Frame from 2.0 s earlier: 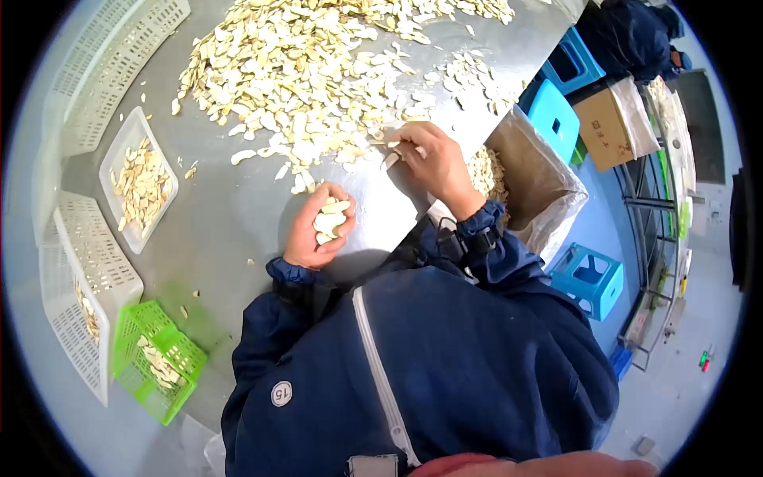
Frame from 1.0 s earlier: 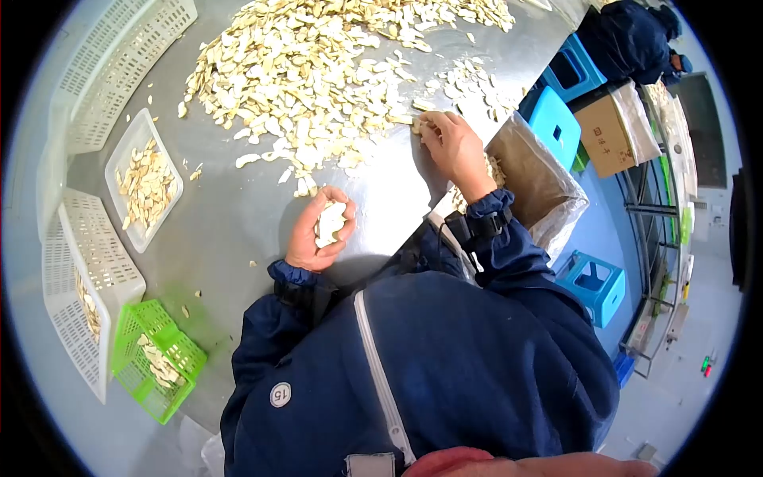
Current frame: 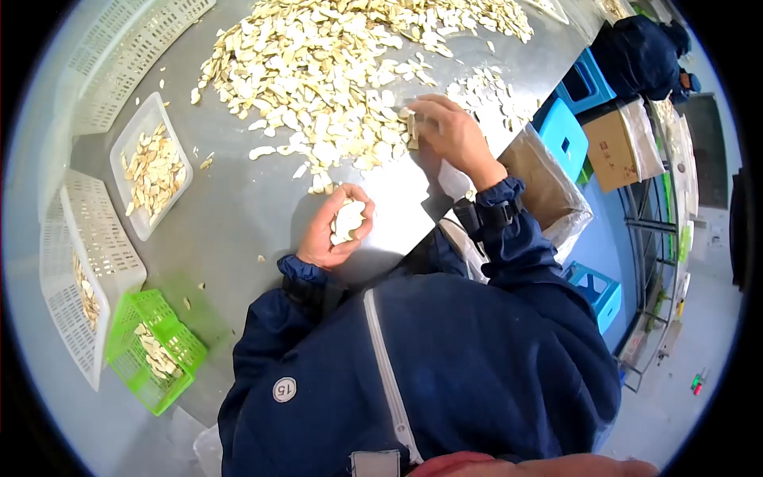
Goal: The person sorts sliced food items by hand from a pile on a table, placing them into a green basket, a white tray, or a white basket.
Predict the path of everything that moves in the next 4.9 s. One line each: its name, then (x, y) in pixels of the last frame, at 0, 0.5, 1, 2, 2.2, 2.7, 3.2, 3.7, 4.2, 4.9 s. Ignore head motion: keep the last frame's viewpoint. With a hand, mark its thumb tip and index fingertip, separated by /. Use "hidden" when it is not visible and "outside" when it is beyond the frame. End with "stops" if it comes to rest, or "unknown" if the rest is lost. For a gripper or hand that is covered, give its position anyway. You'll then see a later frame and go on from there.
left hand: (338, 190)/(359, 198) (337, 191)/(357, 198) (324, 179)/(362, 190) (109, 250)/(113, 223) (310, 172)/(330, 181) (395, 186)/(404, 203) (408, 195)/(414, 212) (404, 192)/(412, 213) (411, 197)/(420, 212) (412, 196)/(420, 213)
right hand: (419, 125)/(410, 110) (397, 111)/(397, 105) (382, 156)/(372, 138) (397, 172)/(392, 163) (392, 173)/(386, 165) (403, 120)/(398, 104) (400, 114)/(401, 96) (434, 118)/(424, 107) (418, 139)/(416, 124) (424, 135)/(425, 128)

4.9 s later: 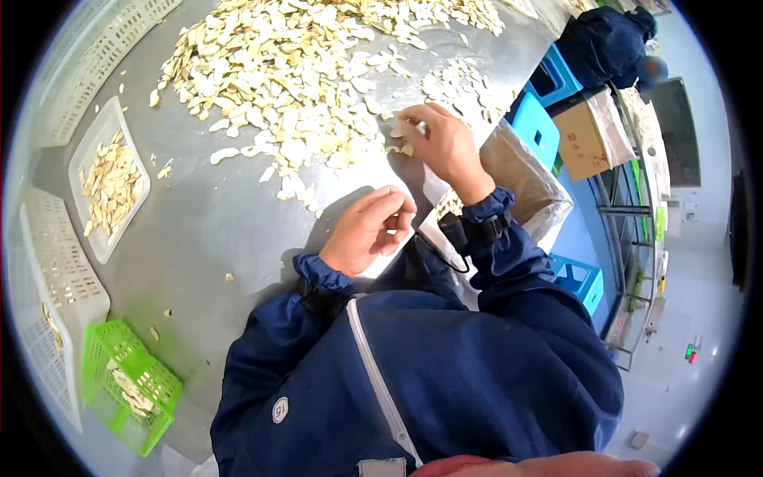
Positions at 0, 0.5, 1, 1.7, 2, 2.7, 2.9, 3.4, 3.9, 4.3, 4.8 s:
pale oval slice: hidden hidden (380, 116) (383, 198) hidden hidden hidden hidden hidden hidden hidden
left hand: (397, 193)/(406, 211) (397, 192)/(407, 208) (388, 187)/(403, 199) (362, 170)/(391, 161) (418, 224)/(433, 226) (435, 271)/(436, 284) (427, 229)/(435, 243) (398, 196)/(412, 206) stops
right hand: (405, 126)/(404, 120) (372, 128)/(379, 116) (385, 125)/(387, 116) (397, 158)/(393, 150) (355, 161)/(340, 140) (335, 179)/(321, 161) (407, 172)/(400, 155) (395, 128)/(392, 113) (411, 192)/(409, 177) (429, 135)/(433, 128) (453, 133)/(449, 123)

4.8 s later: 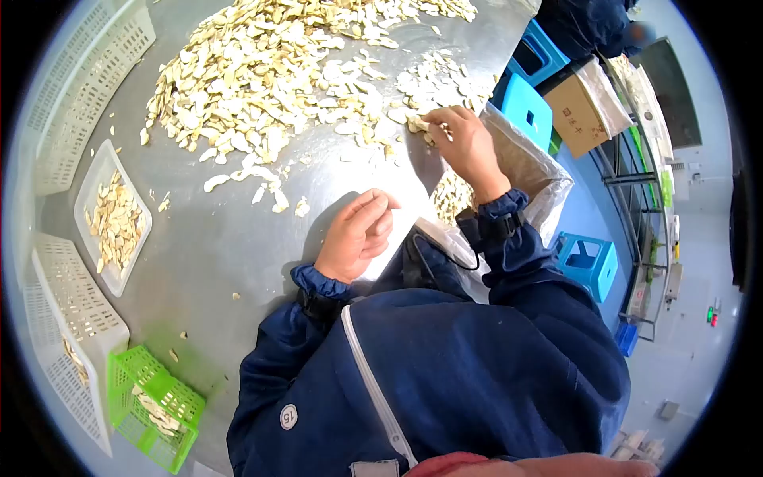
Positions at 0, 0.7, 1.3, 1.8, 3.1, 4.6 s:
left hand: (383, 199)/(398, 207) (382, 199)/(397, 207) (372, 191)/(391, 204) (388, 201)/(397, 219) (390, 204)/(400, 220) (423, 248)/(424, 265)
right hand: (433, 128)/(427, 119) (407, 129)/(403, 122) (402, 147)/(390, 140) (402, 157)/(398, 147) (444, 110)/(445, 103) (372, 182)/(354, 161)

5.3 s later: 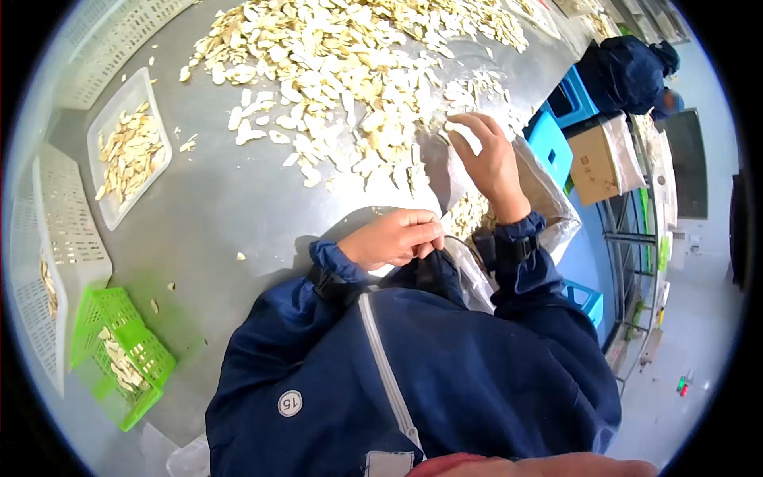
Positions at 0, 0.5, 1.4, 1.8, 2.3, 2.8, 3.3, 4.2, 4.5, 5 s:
left hand: (442, 228)/(440, 247) (432, 213)/(434, 234) (444, 257)/(437, 265) (448, 254)/(437, 272) (439, 231)/(440, 249) (429, 209)/(440, 233) (433, 247)/(442, 256) (433, 277)/(438, 285) (428, 288)/(436, 293) (431, 284)/(436, 294)
right hand: (455, 135)/(454, 118) (420, 144)/(407, 135) (230, 137)/(214, 98) (424, 206)/(423, 199) (419, 150)/(413, 140) (400, 150)/(392, 134) (397, 147)/(397, 135) (360, 143)/(361, 137) (221, 142)/(203, 120) (405, 163)/(405, 155)

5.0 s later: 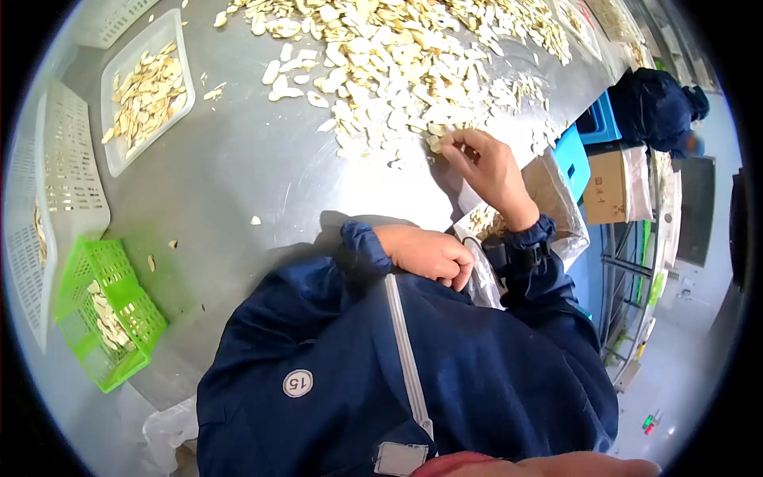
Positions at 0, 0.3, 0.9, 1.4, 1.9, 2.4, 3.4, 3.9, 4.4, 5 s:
left hand: (453, 278)/(455, 289) (456, 271)/(458, 282) (456, 183)/(466, 206) (453, 180)/(463, 205) (454, 182)/(464, 199) (457, 189)/(466, 204) (462, 194)/(468, 209) (465, 213)/(469, 230) (469, 223)/(471, 242) (462, 250)/(465, 255)
right hand: (447, 151)/(448, 143) (409, 140)/(408, 127) (414, 113)/(407, 100) (412, 106)/(402, 93) (473, 145)/(469, 136) (448, 112)/(444, 104) (464, 121)/(461, 106) (436, 164)/(432, 148) (451, 135)/(456, 126) (320, 70)/(293, 27)

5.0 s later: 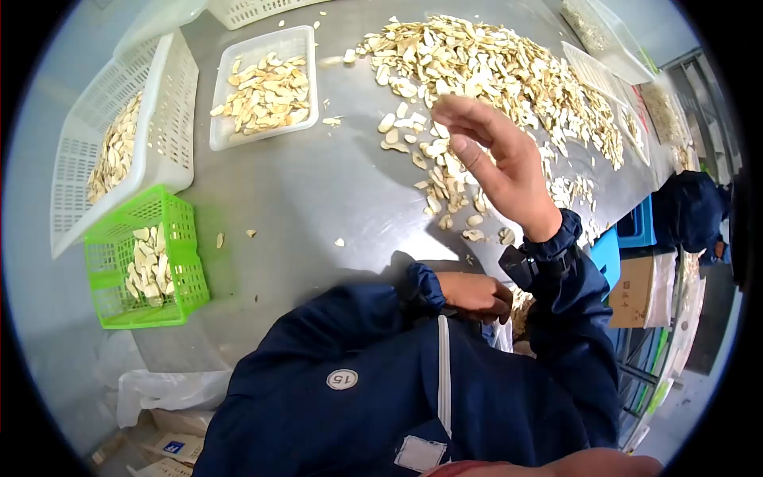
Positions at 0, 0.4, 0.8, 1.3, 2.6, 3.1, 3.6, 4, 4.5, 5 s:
right hand: (456, 148)/(445, 108) (500, 244)/(497, 229) (554, 233)/(558, 222) (527, 215)/(529, 197) (485, 177)/(489, 169) (488, 185)/(488, 180) (440, 171)/(451, 166) (459, 178)/(454, 162) (535, 201)/(530, 191) (524, 165)/(525, 161)

